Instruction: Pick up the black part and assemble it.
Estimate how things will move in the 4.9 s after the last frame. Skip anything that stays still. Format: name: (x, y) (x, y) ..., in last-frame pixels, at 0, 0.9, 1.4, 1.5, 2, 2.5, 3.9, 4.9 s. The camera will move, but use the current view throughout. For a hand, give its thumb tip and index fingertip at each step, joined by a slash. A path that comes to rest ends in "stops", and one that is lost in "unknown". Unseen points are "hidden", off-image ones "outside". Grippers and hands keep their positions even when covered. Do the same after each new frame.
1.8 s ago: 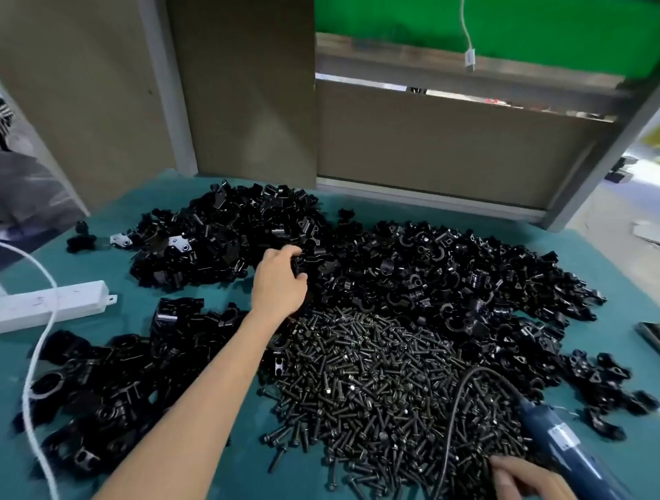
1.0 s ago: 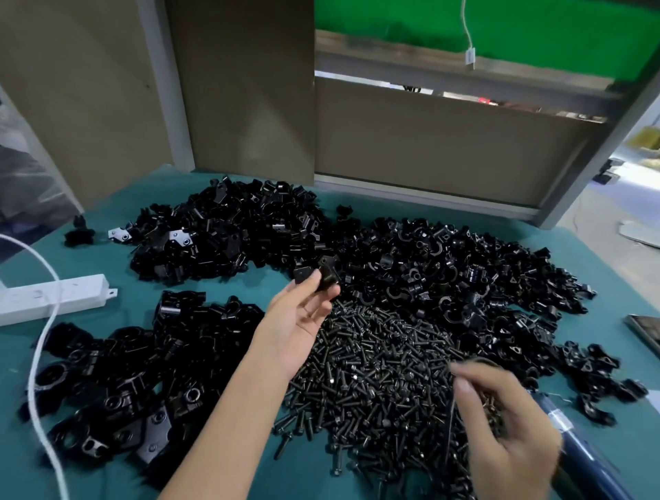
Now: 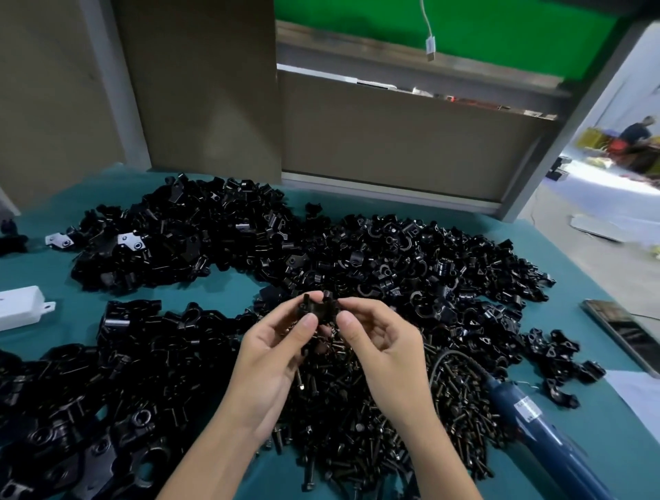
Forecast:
black metal clamp body: (320, 308) (311, 309) (316, 312) (315, 312) (311, 308) (308, 308) (309, 320) (309, 320)
small black clamp half: hidden hidden hidden (427, 267) (424, 260) (426, 260) (314, 306) (312, 306)
right hand: (339, 315)/(337, 301) (425, 264)/(423, 257) (439, 275)/(423, 265) (417, 265)/(412, 259) (425, 267)/(418, 258) (431, 269)/(416, 258) (328, 319)/(324, 299) (320, 323)/(324, 302)

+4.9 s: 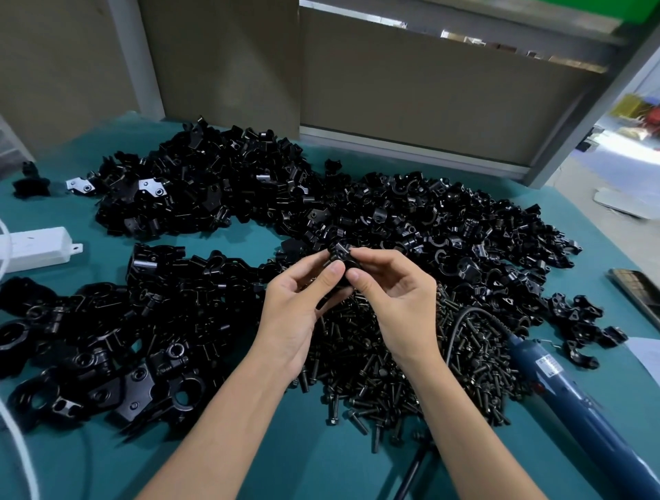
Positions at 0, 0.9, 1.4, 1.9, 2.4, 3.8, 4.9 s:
dark steel bolt: hidden (428, 279) (419, 253) (358, 266) (361, 265) hidden hidden
left hand: (340, 266)/(344, 251) (324, 262)/(330, 256) (329, 263)/(335, 257) (330, 261)/(339, 253) (334, 266)/(340, 257) (332, 264)/(339, 254) (341, 271)/(347, 266)
right hand: (348, 272)/(353, 251) (438, 280)/(424, 277) (417, 262)/(415, 242) (371, 269)/(359, 248) (374, 266)/(369, 230) (362, 254)/(342, 250) (347, 258)/(349, 253)

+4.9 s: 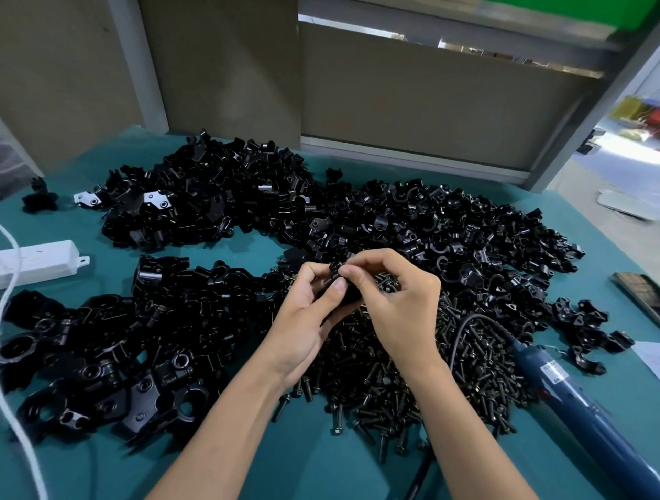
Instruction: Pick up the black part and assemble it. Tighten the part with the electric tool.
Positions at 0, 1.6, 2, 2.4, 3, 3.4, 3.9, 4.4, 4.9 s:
black metal clamp body: (340, 282) (337, 283) (337, 286) (340, 289) (342, 294) (343, 300) (345, 302) (341, 302) (336, 301)
small black clamp half: (338, 269) (336, 272) (336, 276) (340, 279) (341, 283) (345, 289) (345, 292) (341, 291) (337, 291)
dark steel bolt: hidden (359, 279) (347, 273) (343, 273) (347, 279) (345, 285) (344, 287) (345, 289) (334, 287)
blue electric screwdriver: (588, 421) (560, 190) (522, 209) (522, 209) (520, 202) (520, 202) (511, 198) (505, 203) (495, 209)
left hand: (343, 280)/(349, 274) (356, 298)/(353, 270) (358, 301)/(354, 275) (363, 309)/(358, 279) (365, 314)/(361, 286) (377, 316)/(357, 261) (362, 324)/(365, 278) (364, 322)/(363, 287) (355, 322)/(346, 284)
right hand: (348, 266)/(350, 261) (526, 152)/(543, 155) (480, 176)/(488, 187) (475, 178)/(485, 189) (476, 175)/(486, 186) (476, 173)/(487, 184) (473, 171)/(480, 174) (468, 178)/(479, 188) (457, 180)/(467, 192)

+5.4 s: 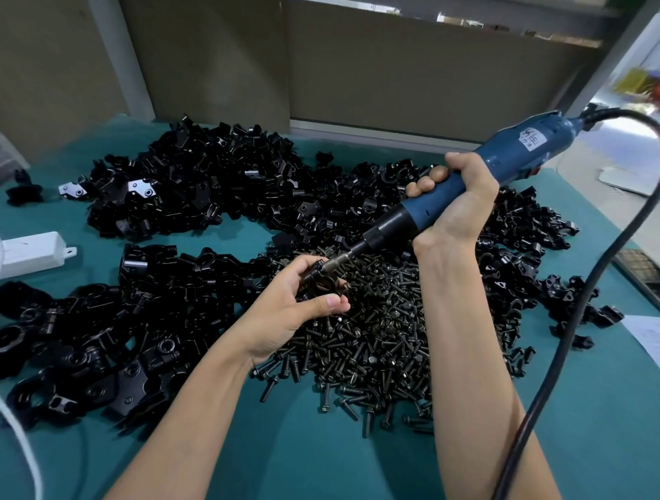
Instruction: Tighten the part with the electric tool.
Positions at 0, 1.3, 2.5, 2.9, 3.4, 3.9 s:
black metal clamp body: (321, 281) (329, 292) (310, 267) stops
small black clamp half: (321, 272) (327, 284) (311, 258) stops
blue electric screwdriver: (469, 186) (476, 168) (493, 165) (494, 168) (493, 170) (483, 175)
left hand: (340, 303)/(336, 267) (344, 306)/(350, 281) (332, 286)/(330, 255) (336, 287)/(332, 256) stops
right hand: (436, 158)/(446, 172) (441, 152)/(445, 146) (458, 151)/(461, 140) (459, 154)/(465, 145) (459, 157)/(462, 149) (449, 159)/(457, 162)

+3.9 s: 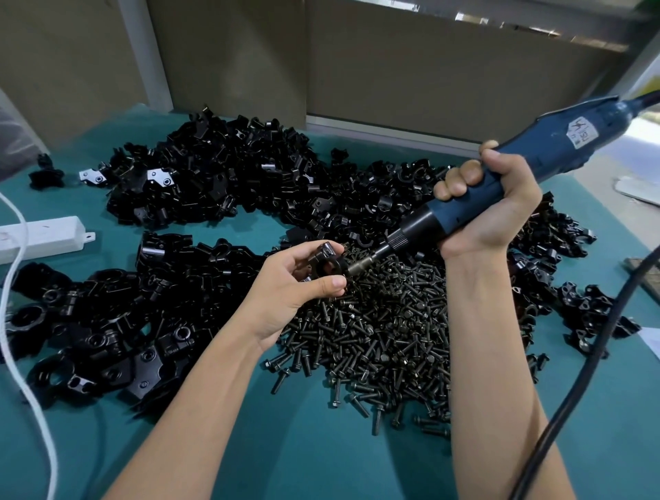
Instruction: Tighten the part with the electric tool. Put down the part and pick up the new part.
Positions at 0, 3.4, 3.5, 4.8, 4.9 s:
black metal clamp body: (326, 262) hidden hidden (131, 278) (131, 278)
blue electric screwdriver: (507, 175) (586, 376) (586, 379) (609, 398) (609, 398)
left hand: (348, 287)/(346, 251) (229, 187)/(214, 179) (233, 189)/(217, 180) (354, 282)/(356, 255) (358, 277)/(362, 256)
right hand: (472, 158)/(481, 160) (522, 400)/(577, 382) (531, 395)/(590, 382) (359, 285)/(366, 271) (355, 291)/(366, 280)

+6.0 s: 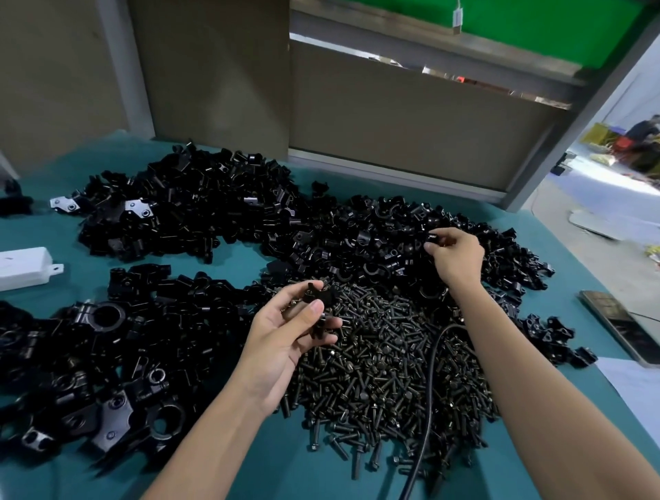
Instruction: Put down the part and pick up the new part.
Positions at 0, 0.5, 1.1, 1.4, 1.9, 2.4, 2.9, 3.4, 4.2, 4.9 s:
black metal clamp body: (322, 305) (327, 304) (318, 300) (315, 302) (311, 303) (308, 306) (308, 303) (311, 305) (316, 307) (320, 309)
small black clamp half: (434, 239) (358, 262) (316, 284) (312, 285) (310, 286) (309, 290) (314, 289) (314, 291) (320, 295) (323, 296)
dark steel bolt: hidden hidden hidden hidden hidden hidden hidden (400, 299) (363, 294) (339, 296)
left hand: (320, 307)/(324, 284) (324, 305)/(328, 284) (316, 298)/(323, 279) (307, 297)/(313, 282) (304, 299)/(312, 287) (304, 299)/(313, 294) (299, 292)/(306, 282) (299, 295)/(310, 288) (305, 293)/(318, 289) (310, 296)/(325, 290)
right hand: (427, 242)/(430, 233) (351, 268)/(361, 261) (325, 297)/(323, 276) (320, 304)/(321, 282) (317, 308)/(324, 287) (318, 309)/(324, 287) (379, 275)/(375, 273) (400, 298)/(405, 300) (368, 284)/(364, 283) (348, 294)/(342, 287)

